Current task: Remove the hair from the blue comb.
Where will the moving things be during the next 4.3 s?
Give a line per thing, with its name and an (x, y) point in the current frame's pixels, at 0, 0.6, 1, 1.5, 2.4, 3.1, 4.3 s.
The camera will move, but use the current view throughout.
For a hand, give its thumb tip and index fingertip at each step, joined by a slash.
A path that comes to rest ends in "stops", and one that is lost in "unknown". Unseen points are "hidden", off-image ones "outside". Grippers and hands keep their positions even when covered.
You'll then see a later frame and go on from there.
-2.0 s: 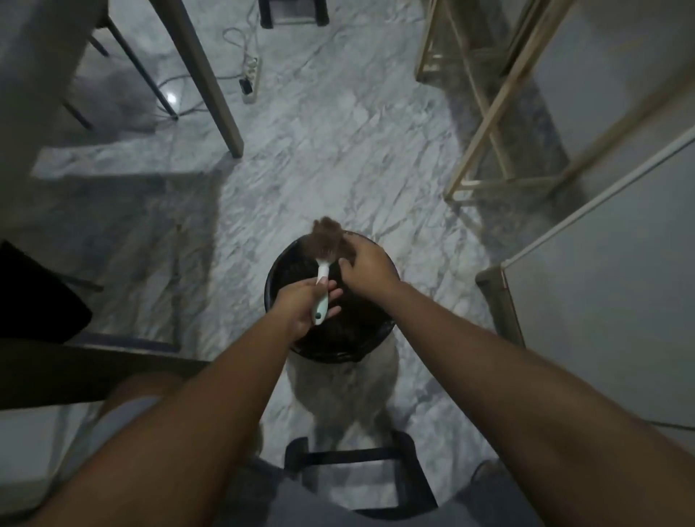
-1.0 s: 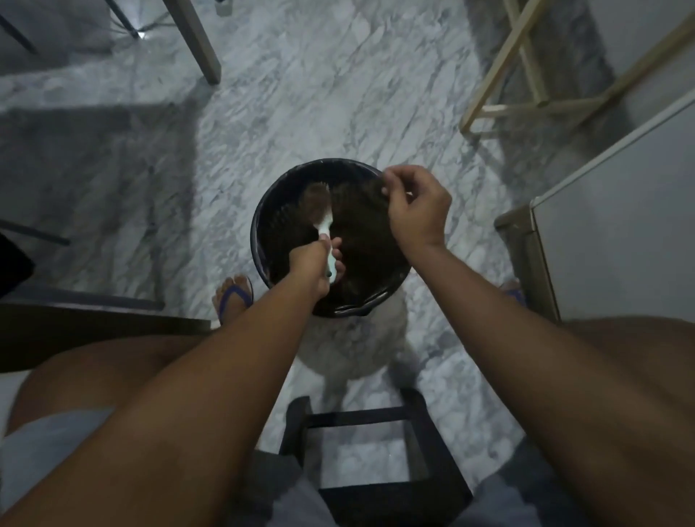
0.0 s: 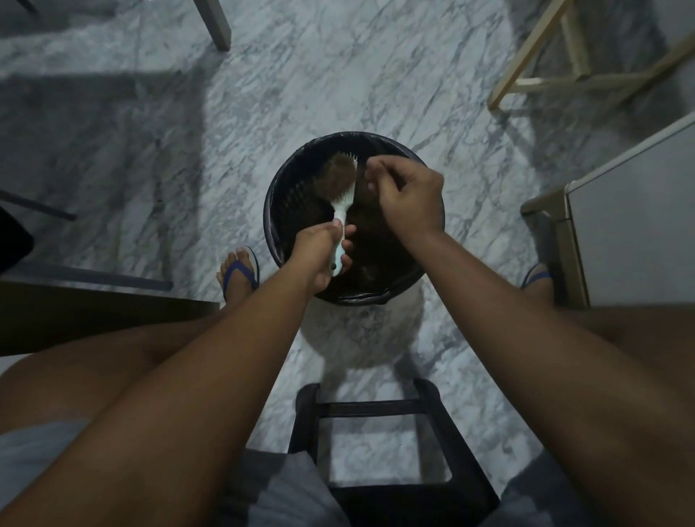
light blue hairbrush: (340, 213) (341, 213) (353, 213) (351, 212) (337, 217) (359, 217) (352, 217)
clump of brown hair: (336, 178) (337, 177) (351, 177) (354, 173) (332, 180) (365, 176) (354, 182)
left hand: (340, 224)/(353, 229) (342, 226)/(351, 228) (348, 231)/(356, 229) (350, 222)/(364, 227) (338, 230)/(352, 232) (354, 234)/(362, 231) (350, 236)/(362, 234)
right hand: (377, 162)/(370, 164) (387, 224)/(401, 178) (370, 185)/(369, 187) (425, 140)/(420, 145) (411, 95)/(409, 92) (382, 170)/(381, 139) (435, 155)/(437, 125)

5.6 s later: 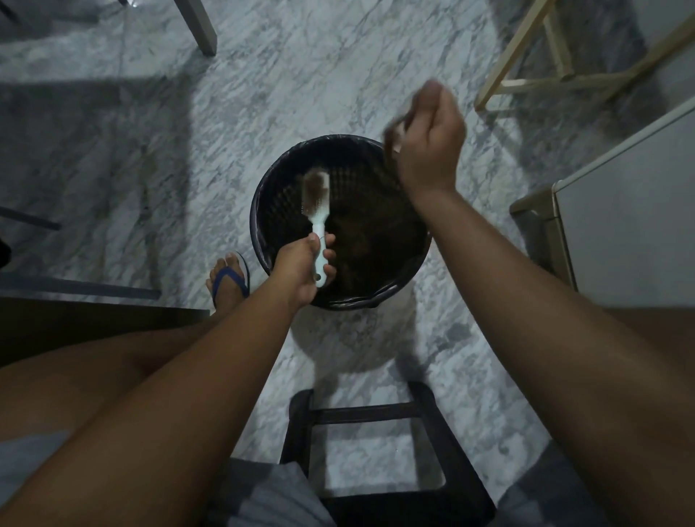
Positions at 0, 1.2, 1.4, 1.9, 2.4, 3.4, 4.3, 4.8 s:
light blue hairbrush: (318, 226) (336, 232) (330, 221) (313, 215) (341, 218) (317, 214) (319, 221) (333, 217)
clump of brown hair: (313, 191) (339, 191) (328, 187) (301, 184) (341, 183) (311, 179) (315, 201) (331, 194)
left hand: (317, 239)/(333, 239) (333, 247)/(348, 247) (329, 239)/(343, 236) (315, 232)/(329, 227) (337, 236)/(348, 231) (316, 230)/(330, 227) (319, 236)/(333, 236) (329, 234)/(341, 230)
right hand: (431, 90)/(408, 113) (345, 100)/(350, 128) (407, 97)/(394, 117) (394, 235)/(398, 235) (355, 181)/(362, 158) (397, 181)/(402, 165) (429, 63)/(413, 80) (359, 182)/(375, 140)

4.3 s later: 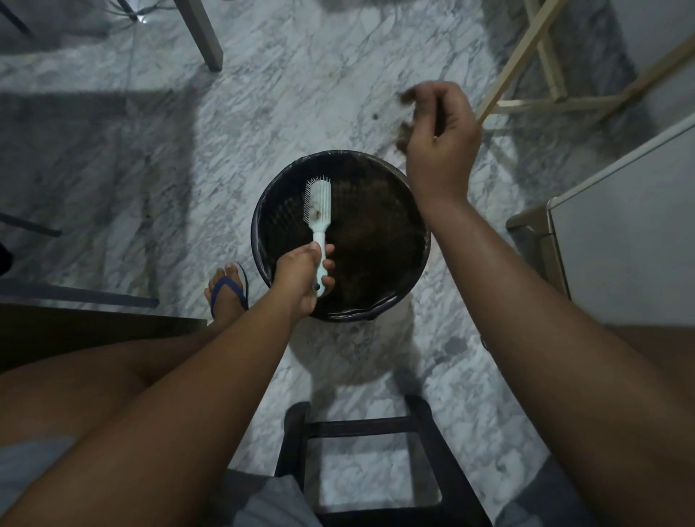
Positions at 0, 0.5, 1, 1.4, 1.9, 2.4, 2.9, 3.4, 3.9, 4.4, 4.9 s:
light blue hairbrush: (319, 234) (333, 230) (344, 228) (323, 231) (346, 223) (341, 229) (335, 235) (349, 234) (345, 223) (339, 234) (339, 233)
clump of brown hair: (316, 214) (332, 208) (347, 202) hidden hidden hidden hidden hidden hidden hidden hidden
left hand: (319, 248)/(333, 248) (329, 247)/(341, 243) (337, 246)/(354, 243) (322, 251)/(337, 246) (339, 245)/(356, 239) (337, 250)/(346, 242) (331, 259)/(341, 250) (343, 257)/(356, 245) (341, 246)/(354, 240) (338, 253)/(351, 246) (337, 251)/(348, 241)
right hand: (428, 88)/(412, 103) (359, 196)/(375, 157) (350, 187)/(353, 187) (411, 127)/(409, 144) (364, 195)/(366, 178) (334, 193)/(354, 159) (416, 119)/(407, 128) (363, 146)/(386, 192) (390, 171)/(389, 196) (387, 174)/(378, 180) (354, 198)/(354, 208)

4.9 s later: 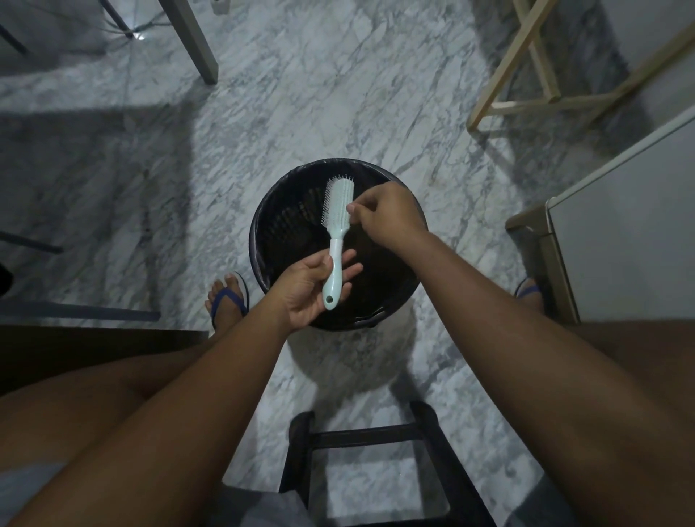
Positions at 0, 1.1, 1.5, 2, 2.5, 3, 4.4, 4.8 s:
light blue hairbrush: (337, 241) (339, 235) (343, 232) (343, 233) (350, 246) (344, 230) (349, 244) (340, 240)
left hand: (334, 260)/(346, 249) (336, 254)/(348, 241) (336, 255)/(349, 243) (342, 259)/(348, 238) (344, 271)/(354, 252) (337, 250)/(351, 240) (340, 269)/(352, 255) (336, 262)/(350, 252)
right hand: (351, 206)/(351, 216) (365, 197)/(378, 193) (372, 189)/(369, 206) (322, 204)/(358, 176) (343, 169)/(359, 168) (370, 175)/(375, 193) (381, 162)/(382, 182) (351, 225)/(358, 208)

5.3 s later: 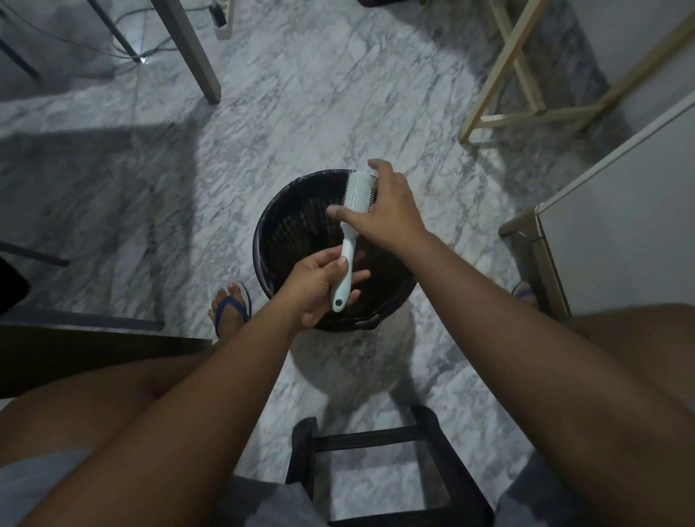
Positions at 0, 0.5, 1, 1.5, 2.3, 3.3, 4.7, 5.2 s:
light blue hairbrush: (350, 238) (345, 246) (335, 254) (336, 249) (333, 243) (348, 253) stops
left hand: (347, 259)/(355, 248) (340, 267)/(352, 257) (326, 278)/(342, 269) (327, 274)/(344, 264) (330, 260)/(343, 251) (346, 271)/(356, 262) (339, 276)/(354, 266) (339, 275)/(353, 266)
right hand: (331, 205)/(367, 173) (378, 193)/(378, 187) (364, 197)/(355, 175) (378, 166)/(373, 159) (337, 233)/(343, 210) (352, 214)/(363, 219) (363, 249)/(375, 215) (371, 210)/(364, 214)

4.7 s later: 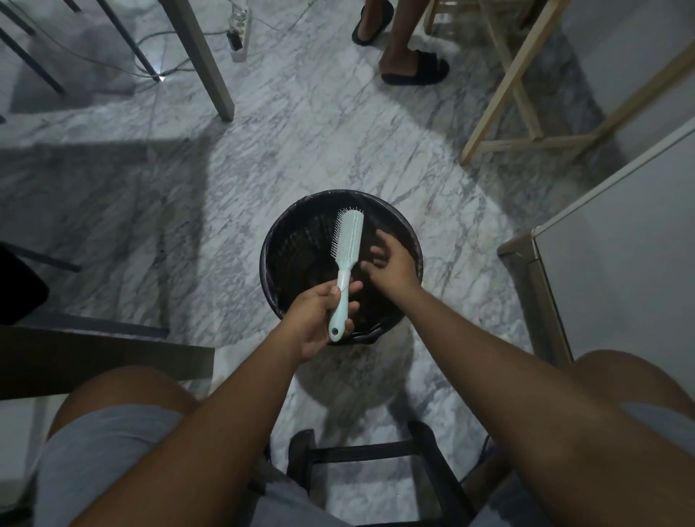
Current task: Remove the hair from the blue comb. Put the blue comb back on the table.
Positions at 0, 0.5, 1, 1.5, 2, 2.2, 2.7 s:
light blue hairbrush: (344, 272) (345, 270) (337, 291) (358, 222) hidden hidden hidden
left hand: (341, 292)/(356, 283) (341, 291)/(354, 283) (339, 309)/(346, 304) (359, 243)/(366, 239) unknown
right hand: (364, 266)/(377, 234) (373, 230)/(366, 233) (371, 271)/(372, 252) (399, 225)/(403, 190) unknown

